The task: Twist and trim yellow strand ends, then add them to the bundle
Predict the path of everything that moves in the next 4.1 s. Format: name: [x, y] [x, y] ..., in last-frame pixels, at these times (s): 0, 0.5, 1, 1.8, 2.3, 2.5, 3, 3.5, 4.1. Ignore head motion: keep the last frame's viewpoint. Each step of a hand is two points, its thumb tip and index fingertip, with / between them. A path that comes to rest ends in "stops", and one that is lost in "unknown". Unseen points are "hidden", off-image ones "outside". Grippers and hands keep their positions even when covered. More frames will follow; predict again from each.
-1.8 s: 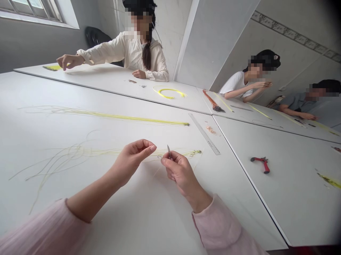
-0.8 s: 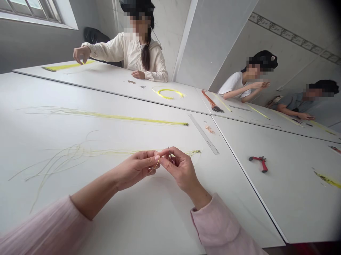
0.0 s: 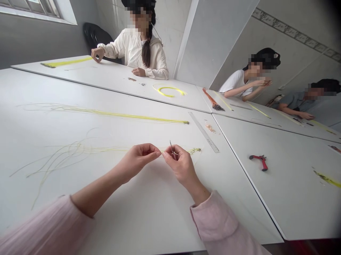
left hand: [162, 152]/[160, 159] [163, 152]/[161, 157] [157, 144]/[156, 151] [161, 150]/[156, 157] [162, 151]/[159, 158] [162, 152]/[158, 159] [161, 152]/[158, 158] [160, 149]/[155, 157] [162, 151]/[161, 154]

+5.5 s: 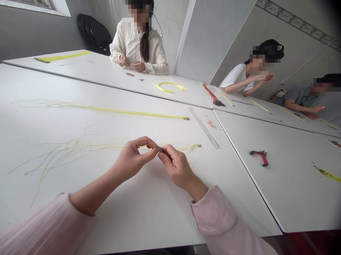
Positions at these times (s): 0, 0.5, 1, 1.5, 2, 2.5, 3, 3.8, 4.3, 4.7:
small metal snips: [161, 150] [161, 149] [161, 149] [161, 149] [161, 149] [170, 146] [168, 150] [170, 148] [161, 148] [161, 149]
right hand: [160, 155]/[158, 157] [160, 155]/[159, 157] [160, 154]/[161, 159] [161, 154]/[160, 157] [161, 153]/[161, 158] [164, 149]/[165, 154] [161, 154]/[165, 159] [163, 151]/[164, 154] [161, 153]/[158, 156] [161, 153]/[160, 157]

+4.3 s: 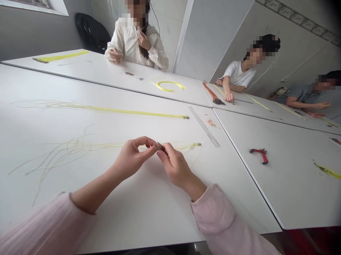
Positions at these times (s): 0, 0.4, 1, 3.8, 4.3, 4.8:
small metal snips: [161, 147] [161, 148] [169, 146] hidden [200, 117] [201, 137]

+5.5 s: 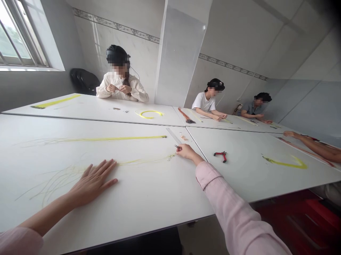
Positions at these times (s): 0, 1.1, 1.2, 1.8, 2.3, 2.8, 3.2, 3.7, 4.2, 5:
small metal snips: hidden [181, 150] [180, 150] [191, 145] [249, 123] [181, 127] [156, 150] [154, 153] [152, 155] [154, 154]
thin yellow strand: hidden [176, 156] [175, 155] [188, 147] [243, 125] [173, 127] [148, 157] [146, 159] [146, 160] [147, 162]
left hand: [114, 179]/[116, 162] [112, 179]/[113, 161] [113, 178]/[114, 160] [134, 174]/[137, 158] [135, 171]/[136, 157] [140, 157]/[140, 145] [145, 157]/[147, 161] [145, 159]/[146, 162] [143, 159]/[144, 162] [144, 162]/[144, 166]

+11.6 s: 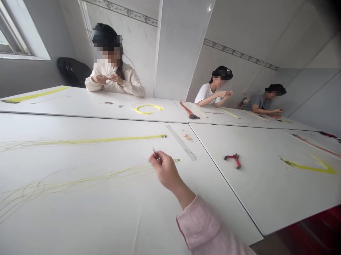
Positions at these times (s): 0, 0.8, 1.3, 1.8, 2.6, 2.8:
small metal snips: [157, 155] [162, 154] [145, 170] stops
thin yellow strand: [149, 161] [154, 160] [135, 175] [131, 176] stops
right hand: [149, 160]/[151, 165] [155, 157]/[158, 163] [138, 172]/[142, 179] [135, 174]/[139, 180] stops

